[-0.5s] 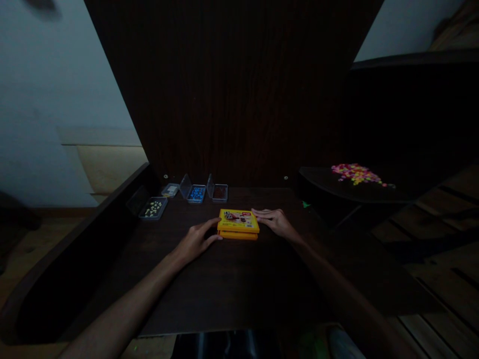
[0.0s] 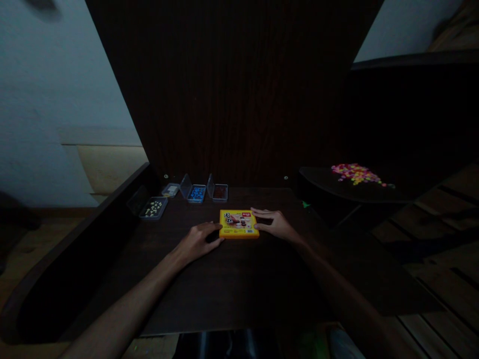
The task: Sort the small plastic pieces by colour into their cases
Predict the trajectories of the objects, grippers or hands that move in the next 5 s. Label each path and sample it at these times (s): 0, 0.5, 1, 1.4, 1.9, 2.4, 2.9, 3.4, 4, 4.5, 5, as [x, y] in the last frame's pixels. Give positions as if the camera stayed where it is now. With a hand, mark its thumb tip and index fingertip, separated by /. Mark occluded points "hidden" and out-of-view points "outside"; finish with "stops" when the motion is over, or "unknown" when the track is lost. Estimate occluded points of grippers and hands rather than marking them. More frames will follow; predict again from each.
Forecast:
clear case of dark red pieces: [219, 191] [219, 191] [219, 191] [221, 190] [224, 189] [244, 217] [242, 219] stops
left hand: [221, 240]/[223, 228] [224, 239]/[224, 231] [217, 200]/[202, 182] [228, 197]/[210, 174] [228, 198]/[211, 173] [239, 233]/[237, 201] [237, 236]/[232, 202] [237, 230]/[235, 213] [234, 231]/[240, 217] stops
right hand: [254, 227]/[250, 214] [253, 230]/[250, 212] [252, 230]/[250, 207] [252, 229]/[250, 206] [252, 229]/[250, 206] [250, 231]/[259, 194] [247, 231]/[251, 205] [249, 229]/[249, 208] [248, 231]/[242, 218] stops

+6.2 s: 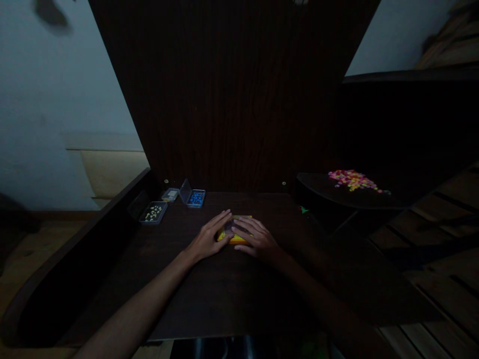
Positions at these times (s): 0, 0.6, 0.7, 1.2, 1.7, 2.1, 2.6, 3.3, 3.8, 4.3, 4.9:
yellow plastic case: [235, 233] [243, 212] [242, 210] [242, 209] [245, 204] [252, 198] stops
clear case of dark red pieces: [237, 224] [244, 205] [245, 204] [243, 205] [246, 200] [252, 195] stops
clear case of blue pieces: [195, 198] [195, 198] [195, 198] [195, 198] [195, 198] [195, 198] [195, 198] [195, 198] [195, 196] [203, 200] [235, 226]
left hand: [230, 236]/[233, 215] [227, 229]/[227, 213] [228, 229]/[228, 214] [233, 235]/[231, 219] [233, 235]/[232, 220] [233, 234]/[232, 220] [233, 234]/[232, 221] [232, 234]/[232, 221] [211, 216]/[210, 206] [206, 214]/[204, 206] [227, 234]/[228, 217]
right hand: [237, 247]/[231, 228] [249, 220]/[242, 207] [250, 218]/[243, 205] [243, 223]/[240, 195] [244, 215]/[248, 182] [247, 208]/[256, 178] [252, 206]/[259, 179] [254, 196]/[252, 190] [256, 197]/[259, 183] [247, 223]/[246, 210] [240, 238]/[250, 202]

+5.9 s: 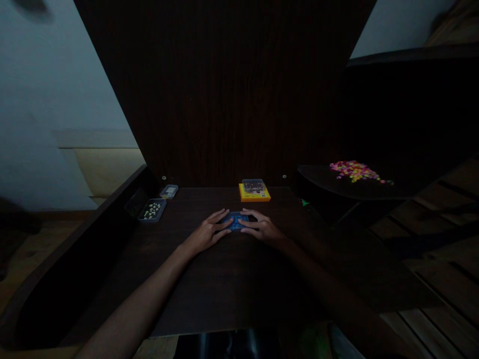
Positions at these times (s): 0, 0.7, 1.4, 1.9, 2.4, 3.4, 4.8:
clear case of blue pieces: [237, 221] [239, 224] [253, 182] stops
clear case of white pieces: [151, 210] [151, 210] [151, 210] [151, 210] [151, 210] hidden [166, 198]
left hand: [229, 233]/[235, 221] [230, 233]/[235, 218] [227, 225]/[230, 217] [227, 226]/[230, 219] [226, 224]/[228, 217] [164, 202]/[151, 187] [172, 205]/[167, 195]
right hand: [243, 231]/[236, 223] [240, 234]/[235, 216] [255, 189]/[253, 180] [257, 188]/[254, 178] [256, 190]/[255, 174] [250, 225]/[242, 211] [251, 227]/[242, 218]

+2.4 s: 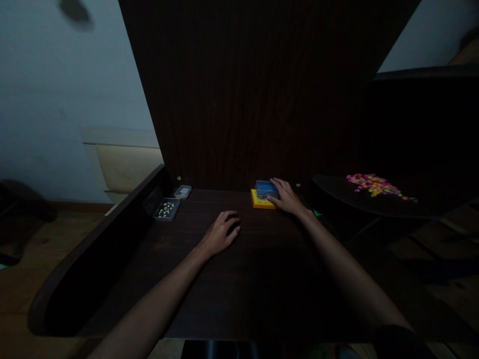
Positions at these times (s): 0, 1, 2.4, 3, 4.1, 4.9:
clear case of white pieces: [166, 208] hidden [181, 197] [247, 231] stops
left hand: [239, 228]/[241, 222] [179, 201]/[168, 186] [186, 205]/[182, 194] [244, 239]/[248, 220] [242, 243]/[251, 229] [241, 244]/[249, 231]
right hand: [269, 197]/[269, 180] [264, 232]/[256, 217] [264, 233]/[255, 224] [255, 241]/[254, 216] [257, 244]/[248, 236] [257, 244]/[248, 237]

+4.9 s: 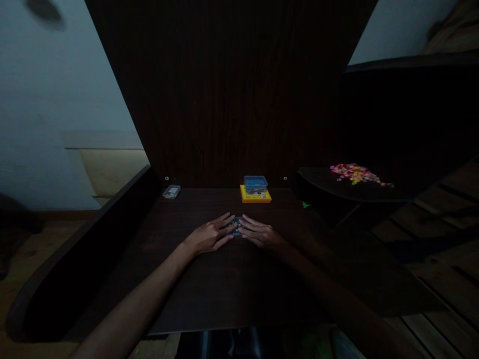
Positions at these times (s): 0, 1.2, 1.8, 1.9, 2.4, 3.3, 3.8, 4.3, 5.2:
clear case of white pieces: [237, 226] [237, 224] [257, 176] stops
small clear case with white label: [171, 191] [171, 191] [171, 191] [171, 191] [172, 192] [190, 196] [228, 217] [232, 218] [257, 171]
left hand: [230, 239]/[238, 225] [226, 238]/[233, 210] [185, 208]/[180, 194] [184, 206]/[177, 193] [181, 204]/[174, 194] [190, 203]/[185, 195] [222, 224]/[222, 215] [228, 227]/[227, 209] [223, 227]/[226, 214]
right hand: [245, 238]/[236, 232] [242, 232]/[239, 216] [263, 182]/[260, 175] [262, 182]/[259, 176] [262, 183]/[258, 176] [247, 207]/[242, 190] [235, 227]/[232, 209] [240, 224]/[231, 215] [260, 175]/[256, 171]

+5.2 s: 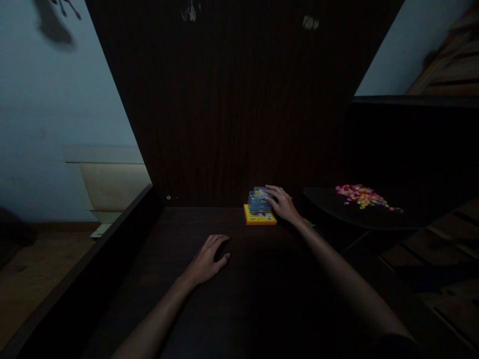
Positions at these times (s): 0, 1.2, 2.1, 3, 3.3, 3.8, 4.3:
left hand: [228, 255]/[231, 240] [228, 253]/[231, 241] [231, 260]/[233, 244] [228, 274]/[232, 249] [228, 273]/[231, 249] unknown
right hand: [266, 197]/[261, 192] [266, 202]/[264, 190] [248, 270]/[242, 247] stops

